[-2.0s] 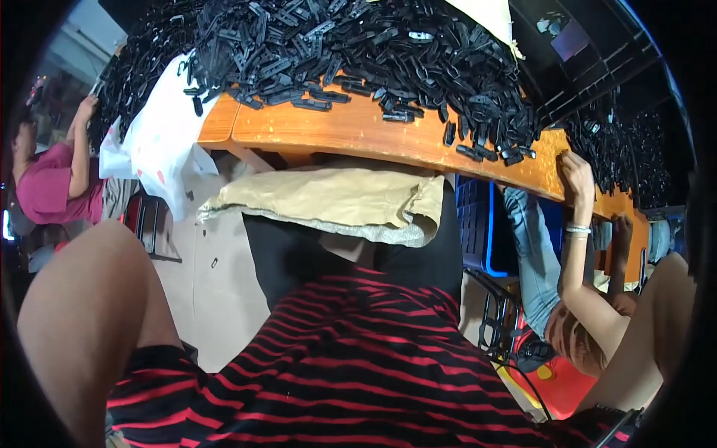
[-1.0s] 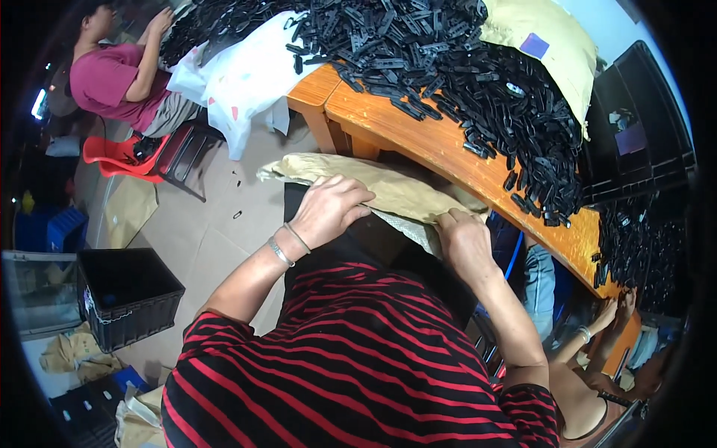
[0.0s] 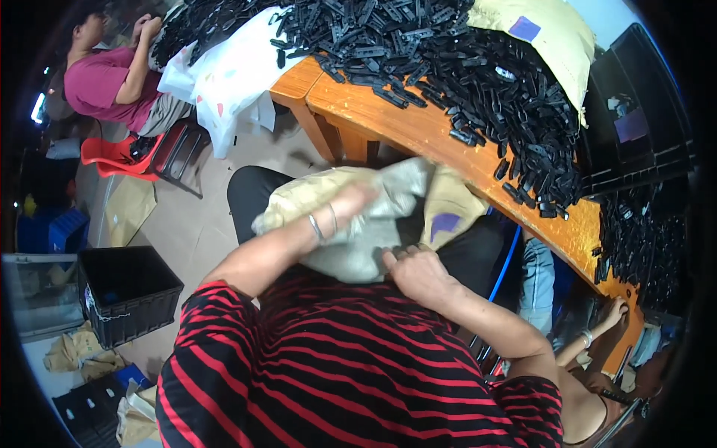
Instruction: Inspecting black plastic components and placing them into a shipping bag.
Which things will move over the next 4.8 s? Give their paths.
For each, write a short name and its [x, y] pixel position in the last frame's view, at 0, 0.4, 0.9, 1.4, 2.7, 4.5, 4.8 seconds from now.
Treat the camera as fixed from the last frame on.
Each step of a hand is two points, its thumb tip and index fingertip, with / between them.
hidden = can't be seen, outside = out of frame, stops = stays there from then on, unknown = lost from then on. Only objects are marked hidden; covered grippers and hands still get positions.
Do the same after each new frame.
tan woven sack with white lining: [375, 222] [391, 230] [402, 224] [371, 209] [372, 215] [388, 215] [348, 208]
left hand: [376, 188]/[380, 196] [339, 213]/[347, 206] [344, 186]/[360, 185] [309, 137]/[324, 136] [293, 217]/[287, 215] [347, 180]/[353, 141] [273, 199]/[269, 202]
right hand: [398, 270]/[393, 256] [487, 272]/[487, 272] [475, 235]/[472, 228] [404, 288]/[403, 288] [430, 199]/[444, 196] [410, 184]/[419, 183] [416, 186]/[422, 181]

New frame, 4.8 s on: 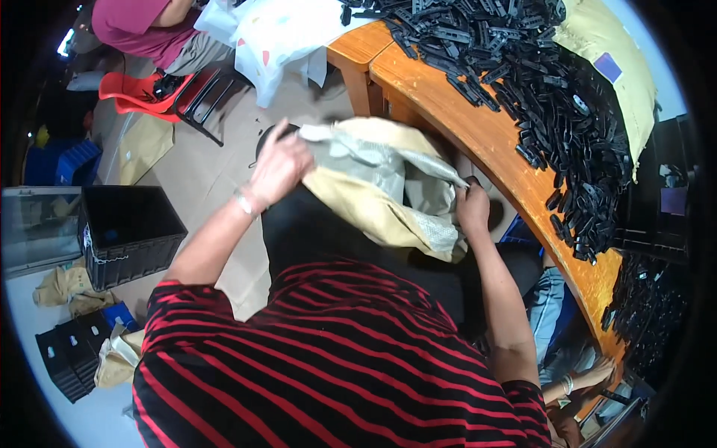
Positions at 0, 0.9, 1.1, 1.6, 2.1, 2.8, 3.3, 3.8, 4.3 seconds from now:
tan woven sack with white lining: [383, 188] [425, 212] [417, 198] [410, 193] [429, 188] [411, 207] [409, 196] [419, 193] [432, 196]
left hand: [307, 163]/[302, 166] [389, 197]/[390, 191] [384, 176]/[394, 179] [353, 119]/[363, 119] [359, 127]/[366, 126] [358, 161]/[359, 167] [395, 151]/[400, 130] [405, 118]/[392, 119] [403, 131]/[396, 124]
right hand: [458, 183]/[465, 179] [486, 202]/[489, 193] [478, 199]/[489, 188] [385, 276]/[381, 269] [434, 260]/[445, 253] [486, 220]/[495, 217] [463, 203]/[477, 187] [399, 262]/[402, 255] [412, 251]/[414, 235]

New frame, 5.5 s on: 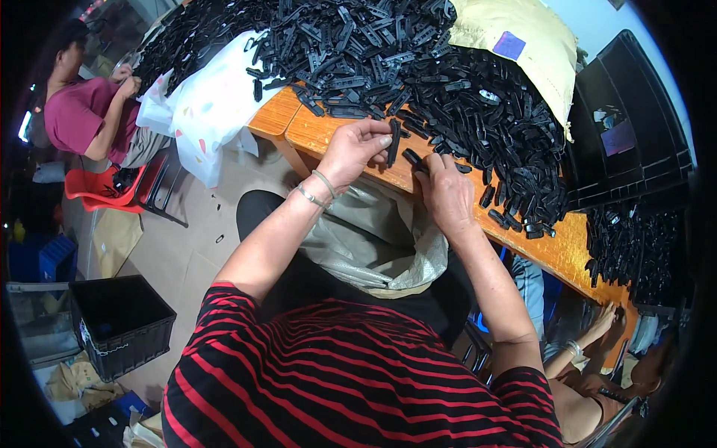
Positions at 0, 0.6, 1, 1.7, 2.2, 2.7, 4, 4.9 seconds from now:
black perforated plastic strip: [393, 142] [414, 155] [411, 160] [408, 150] [403, 153] [395, 174] hidden hidden
black plastic clip piece: [416, 161] [437, 160] [436, 168] [406, 157] [403, 158] [396, 177] hidden hidden
left hand: [388, 137]/[392, 132] [416, 137]/[425, 129] [402, 162]/[405, 151] [401, 142]/[392, 142] [396, 147]/[386, 149] [386, 165]/[378, 169] [424, 150]/[413, 149] [401, 146]/[398, 138]
right hand: [420, 174]/[430, 168] [450, 162]/[451, 163] [449, 172]/[448, 172] [418, 144]/[424, 152] [412, 148]/[423, 154] [406, 168]/[417, 176] [440, 159]/[441, 165] [438, 173]/[444, 170]

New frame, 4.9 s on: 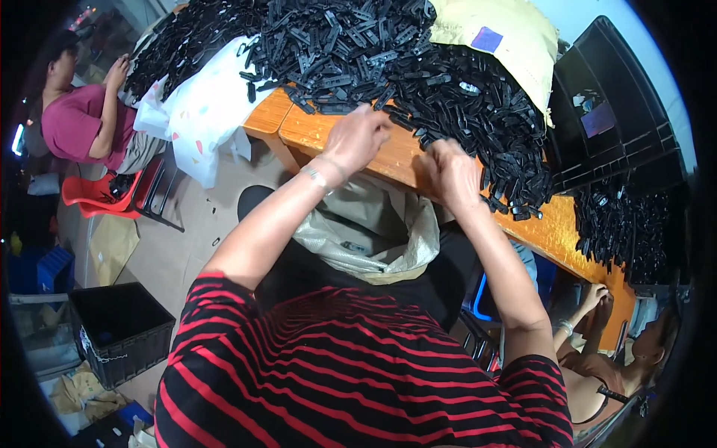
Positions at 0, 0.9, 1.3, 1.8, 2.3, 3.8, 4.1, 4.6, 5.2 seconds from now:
black plastic clip piece: hidden [395, 149] [394, 150] [393, 148] [394, 141] [389, 182] hidden hidden hidden
black perforated plastic strip: hidden hidden [368, 120] [361, 113] [384, 130] [389, 177] hidden hidden hidden
black perforated plastic strip: hidden hidden hidden hidden hidden hidden hidden [352, 134] [366, 143]
left hand: [389, 140]/[385, 133] [367, 115]/[377, 107] [371, 132]/[373, 118] [363, 115]/[361, 109] [372, 134]/[373, 129] [382, 167]/[372, 164] [336, 130]/[340, 117] [346, 134]/[348, 126] [359, 145]/[360, 137]
right hand: [425, 164]/[431, 160] [403, 155]/[403, 145] [398, 156]/[401, 146] [394, 155]/[400, 144] [399, 127]/[396, 129] [400, 170]/[406, 168] [442, 146]/[439, 135] [414, 146]/[413, 139] [417, 141]/[418, 131]

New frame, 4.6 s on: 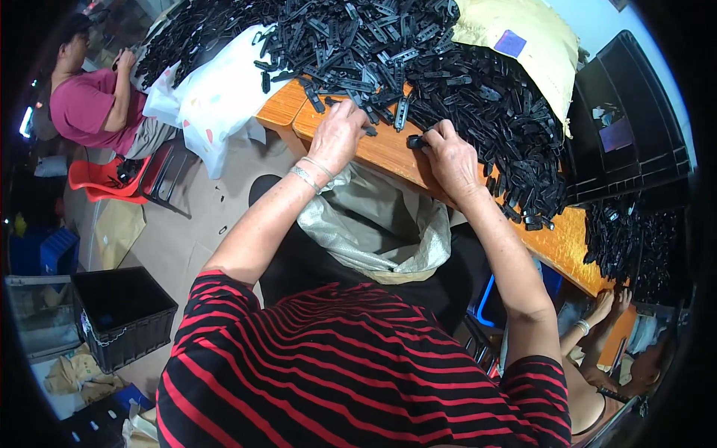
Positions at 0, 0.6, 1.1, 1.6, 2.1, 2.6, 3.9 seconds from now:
black perforated plastic strip: [367, 130] [381, 140] [378, 137] [397, 151] [407, 147] [409, 152] hidden
black plastic clip piece: [417, 142] [425, 134] [399, 157] [410, 157] [407, 152] [408, 156] hidden
left hand: [361, 130]/[364, 122] [374, 142]/[375, 134] [371, 138]/[372, 130] [397, 144]/[399, 139] [400, 136]/[395, 136] [400, 142]/[389, 140] [386, 127]/[389, 119]
right hand: [430, 147]/[429, 139] [433, 142]/[435, 132] [407, 151]/[408, 143] [419, 147]/[418, 132] [417, 146]/[421, 154] [415, 152]/[427, 157] [416, 151]/[423, 137]

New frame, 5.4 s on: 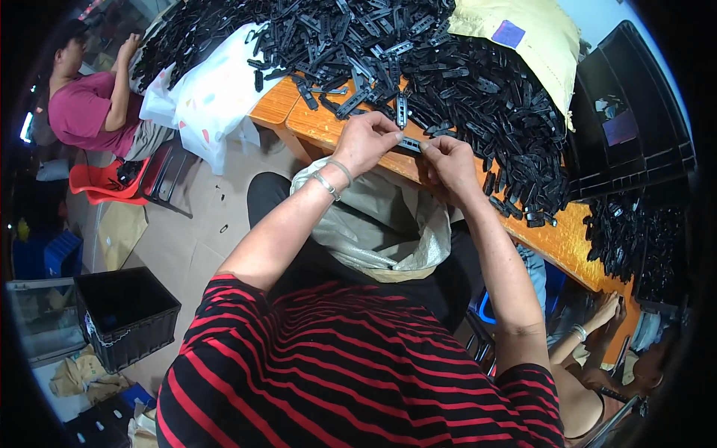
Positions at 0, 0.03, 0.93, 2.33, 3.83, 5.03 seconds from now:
black perforated plastic strip: [410, 143] [410, 143] [403, 175] hidden hidden hidden
black plastic clip piece: [409, 149] [409, 149] [403, 179] hidden hidden hidden
black perforated plastic strip: [401, 110] [401, 110] [401, 110] [401, 110] [405, 115] [417, 143]
black plastic clip piece: hidden hidden hidden hidden [428, 139] [416, 148]
left hand: [400, 135]/[396, 132] [401, 135]/[395, 133] [391, 163]/[379, 159] [409, 137]/[401, 135] [399, 117]/[406, 107] [406, 140]/[399, 138]
right hand: [422, 143]/[423, 151] [421, 144]/[422, 151] [412, 172]/[424, 181] [424, 140]/[424, 146] [437, 146]/[439, 136] [427, 137]/[429, 144]

